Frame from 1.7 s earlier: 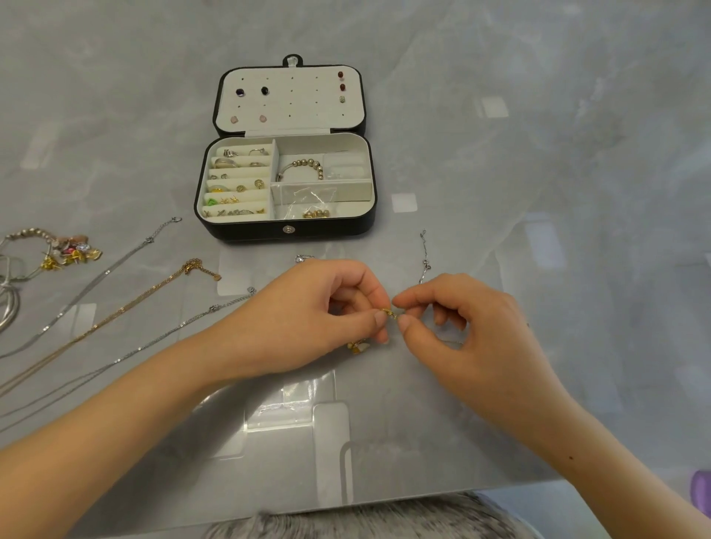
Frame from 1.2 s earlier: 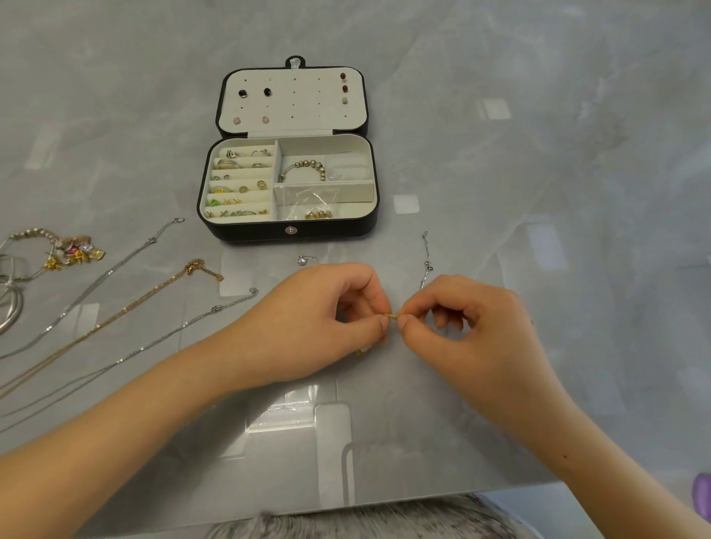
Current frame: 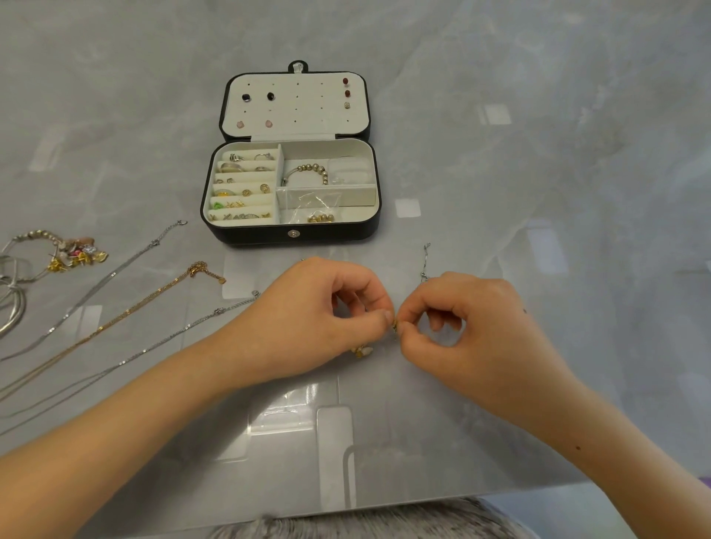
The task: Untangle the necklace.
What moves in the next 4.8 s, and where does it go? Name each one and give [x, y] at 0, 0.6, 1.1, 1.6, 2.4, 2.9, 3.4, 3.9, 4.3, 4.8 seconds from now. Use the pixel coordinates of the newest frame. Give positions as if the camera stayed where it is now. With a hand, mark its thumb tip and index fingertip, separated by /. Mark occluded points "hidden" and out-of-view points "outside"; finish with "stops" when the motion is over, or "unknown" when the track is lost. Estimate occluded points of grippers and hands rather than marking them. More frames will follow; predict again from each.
silver chain with flower charm: [423, 276] [420, 284] [420, 274] [392, 333] [424, 281] [422, 274] [373, 315] [373, 320] [372, 322] [374, 326]
left hand: [394, 318]/[398, 327] [381, 305]/[383, 316] [403, 323]/[404, 332] [385, 331]/[383, 337] [390, 312]/[386, 326] [385, 330]/[380, 335] [390, 327]/[390, 315] [392, 330]/[388, 330] [390, 332]/[385, 337] [384, 335]/[384, 344]
right hand: [404, 330]/[404, 340] [406, 323]/[401, 334] [412, 325]/[406, 335] [393, 321]/[394, 335] [386, 315]/[374, 325] [392, 328]/[390, 335] [390, 318]/[388, 327] [394, 321]/[399, 328] [394, 323]/[394, 328] [397, 329]/[378, 302]

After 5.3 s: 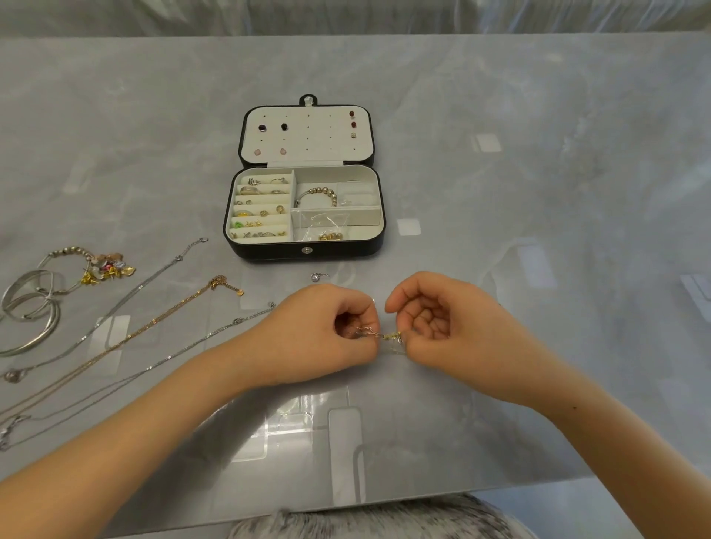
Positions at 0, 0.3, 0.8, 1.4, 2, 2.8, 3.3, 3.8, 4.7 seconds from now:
thin gold necklace with butterfly pendant: [392, 336] [395, 333] [391, 331] [389, 333] [389, 332] [392, 327] [391, 319] [392, 321] [403, 323]
silver chain with flower charm: [378, 335] [378, 327] [391, 340] [389, 341] [370, 325] [368, 315] [378, 321] [384, 319] [388, 318]
left hand: [378, 344]/[379, 347] [407, 341]/[402, 329] [388, 334]/[386, 338] [381, 333]/[383, 339] [393, 337]/[387, 334] [397, 327]/[395, 323] [390, 327]/[390, 328] [390, 333]/[382, 334] [373, 311]/[370, 316]
right hand: [404, 338]/[383, 317] [394, 334]/[386, 316] [398, 330]/[380, 317] [399, 328]/[379, 332] [390, 335]/[390, 342] [393, 327]/[394, 335] [396, 317]/[392, 314] [405, 324]/[404, 321] [414, 340]/[403, 316]

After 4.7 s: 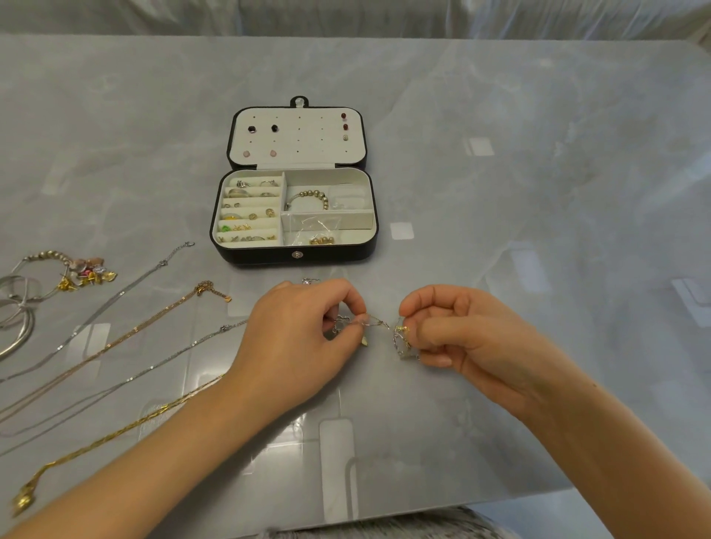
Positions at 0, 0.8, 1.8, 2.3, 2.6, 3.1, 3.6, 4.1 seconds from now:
thin gold necklace with butterfly pendant: [397, 330] [391, 320] [401, 327] [386, 326] [376, 319] [382, 320] [381, 312] [418, 334]
silver chain with flower charm: [381, 325] [397, 334] [388, 324] [389, 339] [386, 341] [398, 346] [385, 344] [377, 334]
left hand: [366, 318]/[362, 322] [366, 307]/[399, 325] [403, 338]/[402, 338] [394, 336]/[389, 339] [392, 333]/[391, 333] [387, 335]/[393, 340] [374, 324]/[379, 334] [375, 305]/[373, 323]
right hand: [407, 347]/[396, 322] [407, 343]/[397, 313] [428, 328]/[421, 325] [386, 327]/[380, 313] [398, 316]/[384, 306] [391, 318]/[387, 323] [395, 309]/[401, 320] [431, 347]/[376, 321]

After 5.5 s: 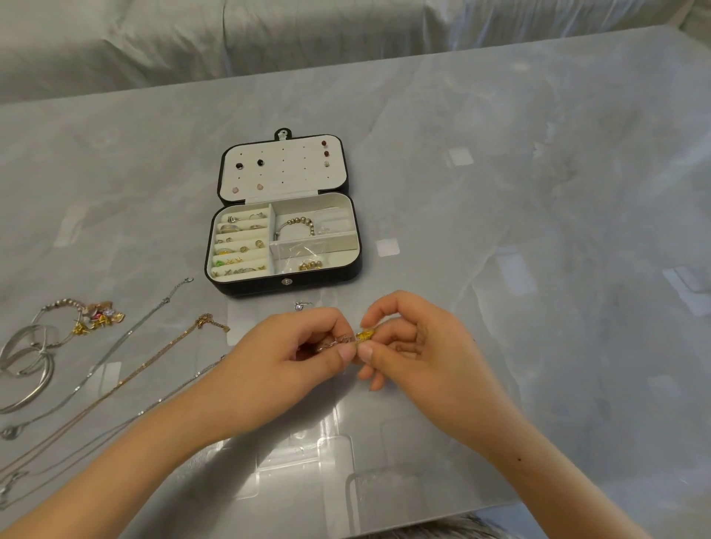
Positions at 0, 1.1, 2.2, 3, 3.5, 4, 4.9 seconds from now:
thin gold necklace with butterfly pendant: [361, 336] [361, 329] [364, 333] [361, 325] [367, 332] [360, 330] [343, 326]
silver chain with flower charm: [342, 341] [349, 333] [360, 349] [362, 353] [367, 355] [361, 355] [331, 341]
left hand: [358, 349]/[358, 354] [354, 336]/[356, 342] [341, 326]/[343, 337] [344, 324]/[346, 339] [345, 337]/[347, 348] [334, 332]/[334, 345] [340, 318]/[343, 341]
right hand: [357, 346]/[357, 330] [364, 337]/[359, 331] [357, 326]/[360, 331] [377, 317]/[377, 307] [376, 312]/[378, 303] [387, 319]/[371, 307] [341, 332]/[324, 331]

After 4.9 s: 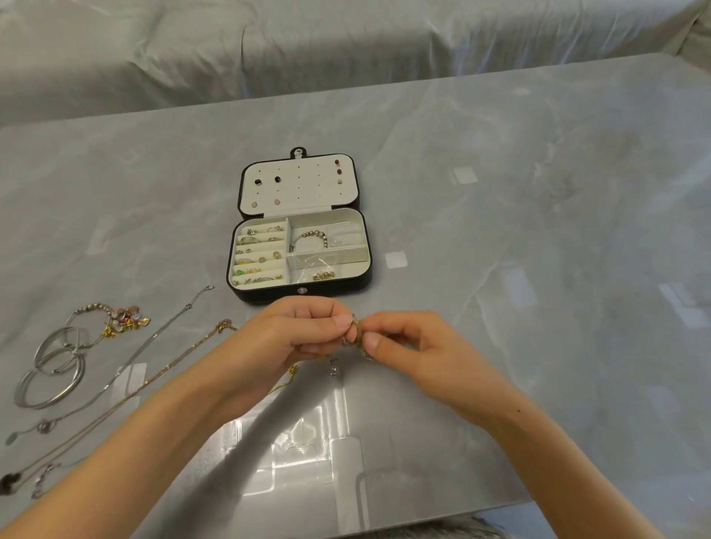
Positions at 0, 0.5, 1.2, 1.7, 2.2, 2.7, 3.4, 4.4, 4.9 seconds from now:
thin gold necklace with butterfly pendant: [357, 331] [360, 343] [363, 328] [373, 325] [347, 327] [361, 362] [359, 391] [355, 377] [360, 383]
silver chain with flower charm: [347, 345] [360, 363] [360, 356] [354, 344] [352, 356] [360, 361] [360, 397] stops
left hand: [355, 323]/[358, 345] [352, 340]/[351, 359] [349, 337]/[378, 344] [365, 355]/[374, 361] [338, 323]/[351, 343] [354, 343]/[357, 356] [347, 387]/[349, 395] [350, 385]/[347, 397] [347, 391]/[342, 405]
right hand: [354, 337]/[339, 336] [380, 336]/[370, 334] [386, 301]/[378, 309] [383, 293]/[370, 286] [371, 312]/[367, 304] [424, 379]/[427, 394] [391, 379]/[378, 361] [357, 387]/[354, 379] [381, 367]/[378, 373]

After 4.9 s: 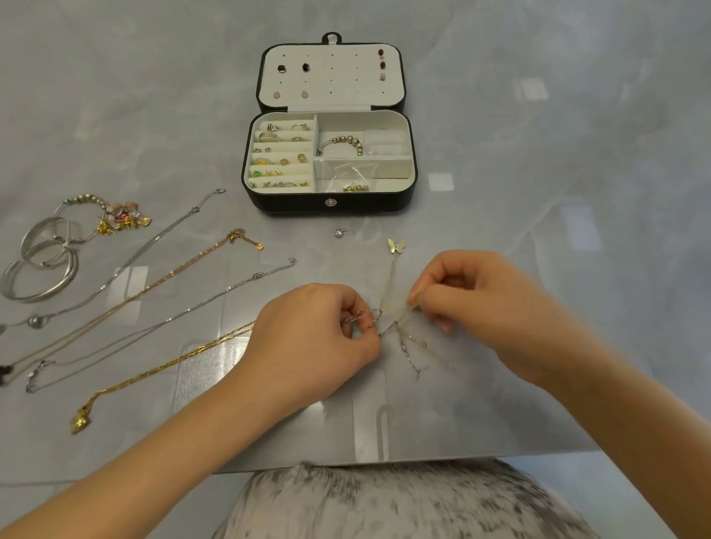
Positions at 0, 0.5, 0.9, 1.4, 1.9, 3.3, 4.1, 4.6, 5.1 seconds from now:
thin gold necklace with butterfly pendant: [391, 313] [395, 290] [408, 296] [404, 310] [399, 313] [378, 349] stops
silver chain with flower charm: [387, 330] [388, 331] [394, 330] [393, 331] [389, 331] [387, 269] [507, 209] [517, 206] [544, 229]
left hand: [374, 320]/[369, 335] [376, 321]/[366, 332] [369, 324]/[362, 331] [372, 324]/[365, 333] [370, 294]/[378, 314] [321, 295]/[325, 327] [442, 171]/[443, 178] [459, 158]/[485, 140] [359, 266]/[375, 248]
right hand: [417, 298]/[413, 305] [415, 270]/[416, 279] [458, 256]/[455, 259] [457, 266]/[443, 271] [459, 320]/[449, 310] [509, 227]/[476, 273] [571, 208]/[565, 221] [561, 236]/[559, 219] [396, 278]/[399, 273]

